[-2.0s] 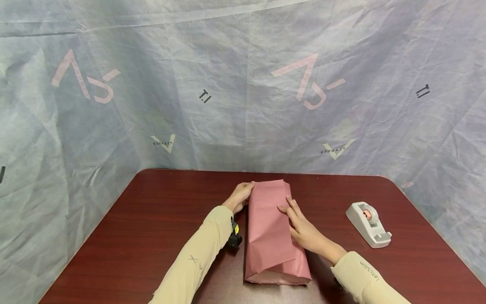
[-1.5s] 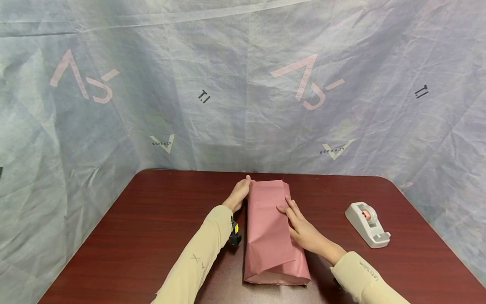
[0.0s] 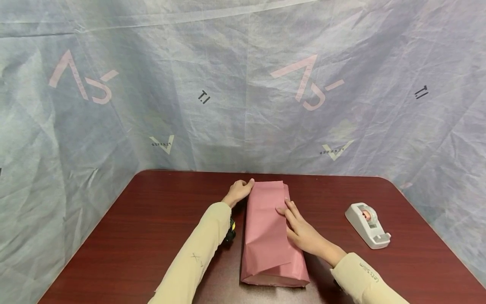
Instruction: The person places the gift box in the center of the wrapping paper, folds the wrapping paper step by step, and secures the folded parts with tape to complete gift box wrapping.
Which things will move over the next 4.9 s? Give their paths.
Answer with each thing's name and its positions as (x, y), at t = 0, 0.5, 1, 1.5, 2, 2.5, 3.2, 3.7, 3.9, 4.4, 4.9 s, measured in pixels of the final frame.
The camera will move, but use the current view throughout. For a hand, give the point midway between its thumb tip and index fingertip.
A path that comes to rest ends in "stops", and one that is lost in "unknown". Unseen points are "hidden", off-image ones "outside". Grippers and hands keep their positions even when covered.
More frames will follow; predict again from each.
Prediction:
left hand: (252, 185) (253, 190) (252, 200) unknown
right hand: (281, 219) (279, 218) (278, 216) (282, 211) (283, 204) (282, 207) (282, 207) (283, 206) (282, 207) (282, 203) (285, 203)

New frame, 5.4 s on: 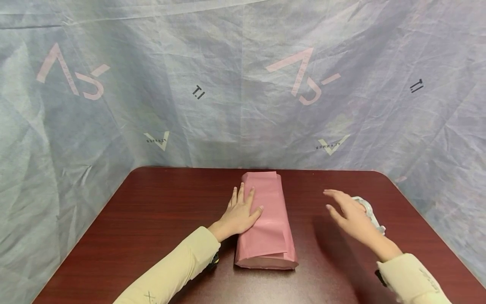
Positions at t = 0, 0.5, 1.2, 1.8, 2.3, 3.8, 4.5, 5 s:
right hand: (326, 201) (371, 216) (377, 228) (379, 227) (378, 227) (385, 232) (386, 237) (385, 236)

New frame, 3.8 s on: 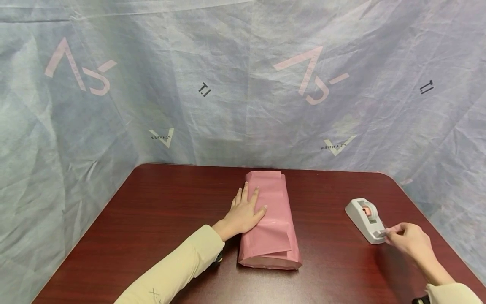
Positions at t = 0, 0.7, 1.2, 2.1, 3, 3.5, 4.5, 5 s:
piece of clear tape: (384, 231) (386, 235) (385, 234) (389, 235) (303, 201) (285, 196) (285, 198) hidden
right hand: (390, 235) (392, 239) (390, 239) (392, 237) (303, 200) (285, 194) (285, 195) (289, 199)

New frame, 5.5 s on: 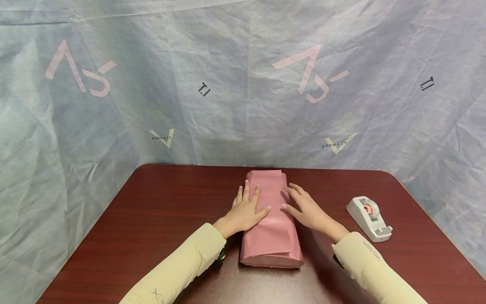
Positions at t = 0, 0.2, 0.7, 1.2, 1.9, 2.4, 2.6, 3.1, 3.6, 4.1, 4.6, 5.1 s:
right hand: (284, 197) (283, 210) (282, 217) (280, 218) stops

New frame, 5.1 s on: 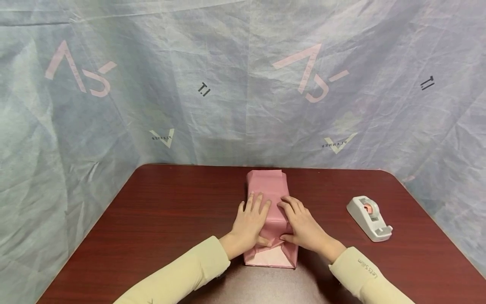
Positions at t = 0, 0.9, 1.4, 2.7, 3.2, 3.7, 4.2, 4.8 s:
left hand: (271, 223) (268, 219) (265, 216) (250, 223) (249, 227) (249, 232) (247, 227) (250, 237)

